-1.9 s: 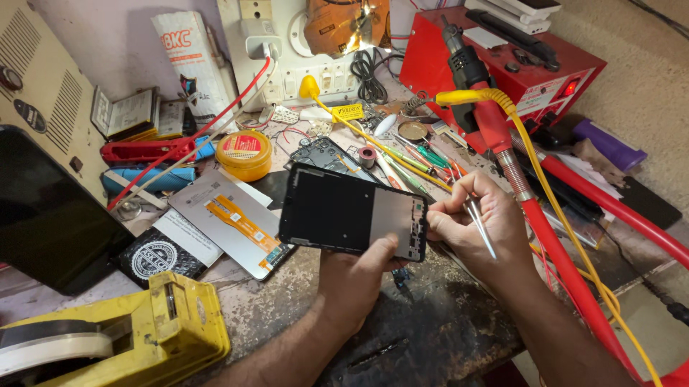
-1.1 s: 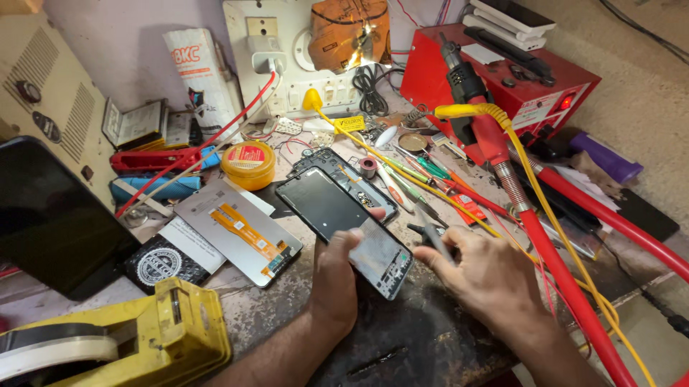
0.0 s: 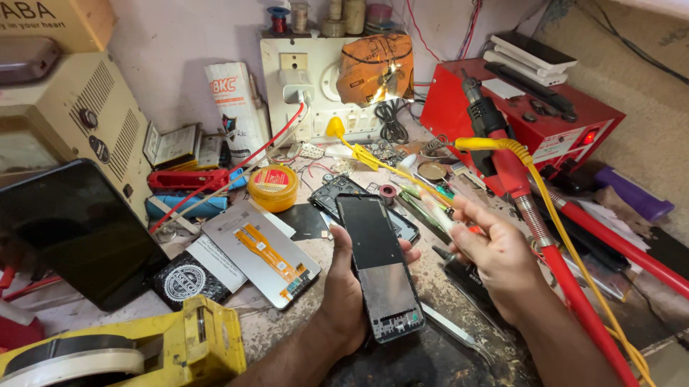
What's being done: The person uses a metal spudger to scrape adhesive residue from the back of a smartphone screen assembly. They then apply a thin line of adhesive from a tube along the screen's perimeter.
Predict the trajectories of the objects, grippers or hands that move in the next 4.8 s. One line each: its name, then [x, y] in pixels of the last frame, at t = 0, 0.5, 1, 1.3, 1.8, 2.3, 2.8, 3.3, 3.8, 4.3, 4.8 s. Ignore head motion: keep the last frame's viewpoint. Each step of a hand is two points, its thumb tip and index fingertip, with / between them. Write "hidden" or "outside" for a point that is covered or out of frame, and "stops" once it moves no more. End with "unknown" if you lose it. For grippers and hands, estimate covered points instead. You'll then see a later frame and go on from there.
black phone screen frame with silver plate: [379, 266] [379, 269] [378, 273] [381, 274] [371, 268] [367, 263] [346, 248] [385, 270] [389, 274] [381, 271] [383, 276]
metal tweezers: [458, 331] [458, 331] [458, 331] [458, 331] [458, 331] [458, 331] [458, 331] [458, 331] [458, 331] [458, 331] [436, 259]
orange and white toothbrush: [454, 223] [441, 205] [388, 237] [389, 244] [391, 298] [432, 341] [477, 319] [454, 286] [427, 236] [454, 217] [467, 228]
black OS-21 glue tube: [465, 277] [465, 277] [465, 277] [465, 277] [465, 277] [465, 277] [465, 277] [465, 277] [465, 277] [465, 277] [477, 253]
dark gray opened phone housing: [361, 211] [338, 213] [345, 219] stops
left hand: [332, 222]/[405, 238] [339, 225]/[397, 235] [343, 221]/[394, 231] [345, 225]/[395, 239] [322, 220]/[393, 233] [321, 222]/[386, 229] [289, 218]/[351, 208] [334, 214]/[408, 227] [350, 222]/[410, 237] [364, 236]/[405, 240] [370, 254]/[369, 247]
right hand: [456, 226]/[452, 202] [461, 230]/[461, 214] [416, 262]/[405, 242] [411, 266]/[403, 248] [413, 335]/[410, 312] [464, 381]/[458, 356] [494, 361]/[489, 339] [471, 318]/[471, 298] [453, 262]/[454, 256] [472, 242]/[471, 229] [440, 279]/[446, 267]

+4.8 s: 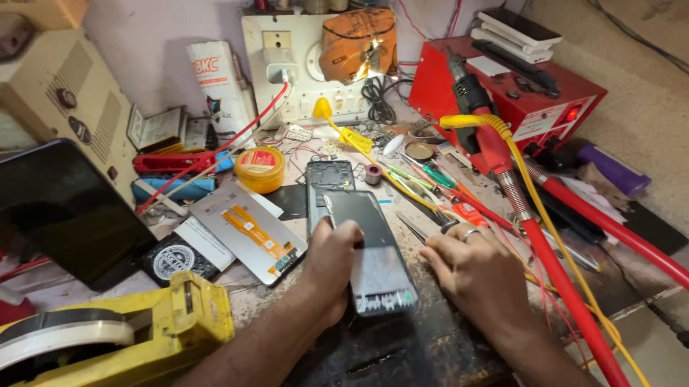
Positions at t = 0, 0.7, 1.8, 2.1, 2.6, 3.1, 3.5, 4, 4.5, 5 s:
metal tweezers: [420, 234] [451, 267] stops
black OS-21 glue tube: [461, 229] [484, 251] [498, 248] [466, 227] [435, 218] [432, 215] [431, 216] [451, 200] [469, 194] [460, 197]
small black glue cap: hidden hidden [428, 212] [390, 240] [362, 239] [360, 240] [360, 235] hidden hidden hidden
left hand: [357, 232]/[357, 226] [371, 267]/[349, 218] [360, 276]/[353, 237] [380, 263]/[360, 217] [370, 251]/[367, 217] [367, 243]/[362, 234] [367, 238]/[363, 241] [388, 194]/[373, 203] [374, 170]/[366, 183] [395, 186]/[391, 195]
right hand: [425, 255]/[431, 244] [468, 264]/[492, 231] [495, 259]/[515, 236] [478, 231]/[490, 200] [476, 198]/[443, 190] [452, 204]/[425, 195] [458, 207]/[429, 195] [483, 189]/[453, 183] [505, 182]/[477, 183] [493, 186]/[464, 180]

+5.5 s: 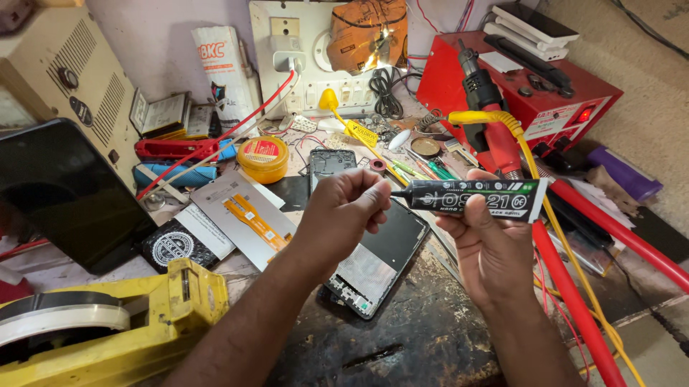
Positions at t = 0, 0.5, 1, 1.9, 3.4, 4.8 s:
black OS-21 glue tube: [474, 199] [479, 193] [456, 194] [464, 201] [461, 188] [460, 208]
left hand: [388, 184]/[389, 199] [368, 168]/[375, 198] [384, 192]/[383, 189] [407, 217]/[408, 212] [401, 194]/[388, 174] [358, 295]/[339, 252]
right hand: [477, 199]/[475, 177] [504, 191]/[484, 175] [521, 184]/[479, 175] [499, 184]/[482, 193] [482, 189]/[479, 186] [493, 195]/[456, 187]

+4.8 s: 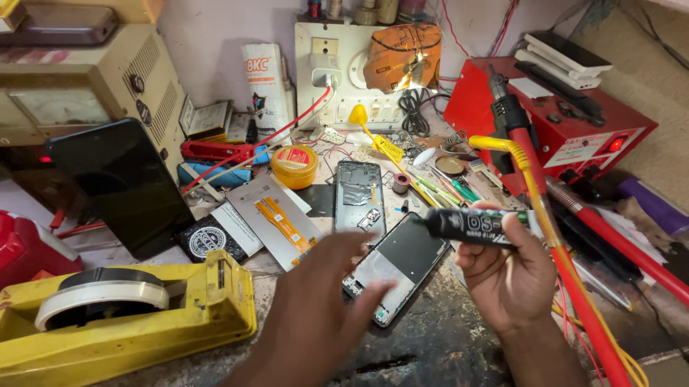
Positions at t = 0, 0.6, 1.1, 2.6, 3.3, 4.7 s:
black OS-21 glue tube: [481, 227] [452, 238] [476, 221] [430, 262] [429, 261] [436, 268]
left hand: [375, 302]/[360, 259] [389, 254]/[384, 241] [351, 227]/[353, 241] [388, 317]/[327, 237] stops
right hand: [516, 217]/[479, 206] [485, 222]/[454, 228] [515, 213]/[484, 212] [421, 265]/[414, 246] [421, 261]/[414, 244] [422, 271]/[422, 246]

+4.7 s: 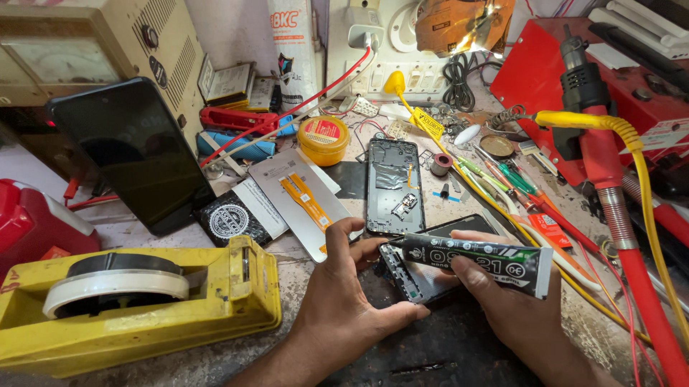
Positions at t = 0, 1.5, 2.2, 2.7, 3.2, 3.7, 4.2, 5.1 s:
black OS-21 glue tube: [475, 261] [476, 263] [472, 262] [475, 263] [480, 261] [483, 259] [482, 257] [509, 263]
left hand: [423, 313]/[359, 222] [421, 311]/[359, 223] [423, 312]/[361, 224] [421, 312]/[361, 223] [421, 312]/[361, 225] [422, 312]/[363, 225] [422, 313]/[362, 225] [437, 326]/[370, 229]
right hand: [459, 264]/[460, 236] [464, 267]/[463, 239] [456, 265]/[456, 236] [460, 267]/[462, 238] [465, 263]/[467, 237] [468, 260]/[469, 235] [466, 258]/[466, 234] [493, 264]/[491, 240]

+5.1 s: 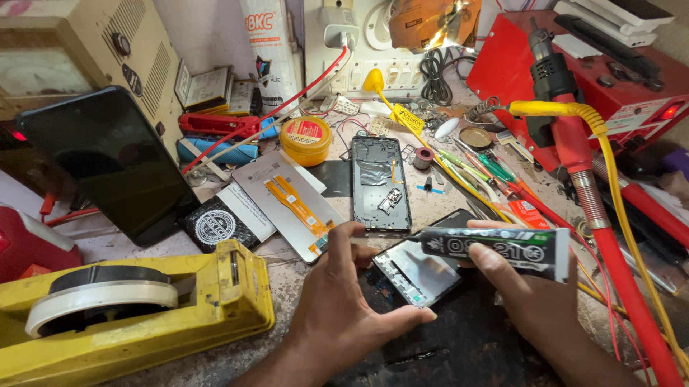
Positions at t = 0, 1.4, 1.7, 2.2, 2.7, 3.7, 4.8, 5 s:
left hand: [427, 315]/[357, 226] [441, 319]/[378, 231] stops

